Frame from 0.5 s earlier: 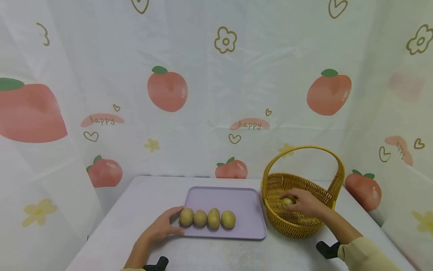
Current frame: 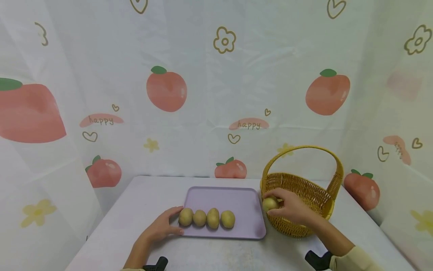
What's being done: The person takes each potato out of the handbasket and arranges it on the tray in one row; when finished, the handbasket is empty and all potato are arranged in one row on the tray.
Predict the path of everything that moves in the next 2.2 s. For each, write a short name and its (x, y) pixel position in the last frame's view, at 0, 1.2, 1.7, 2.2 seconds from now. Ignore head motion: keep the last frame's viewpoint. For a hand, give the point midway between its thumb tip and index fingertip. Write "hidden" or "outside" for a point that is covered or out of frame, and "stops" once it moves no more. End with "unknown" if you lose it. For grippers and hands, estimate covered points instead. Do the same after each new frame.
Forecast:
yellow-brown potato: (270, 205) (243, 219) stops
right hand: (264, 207) (238, 220) (237, 221) (242, 220)

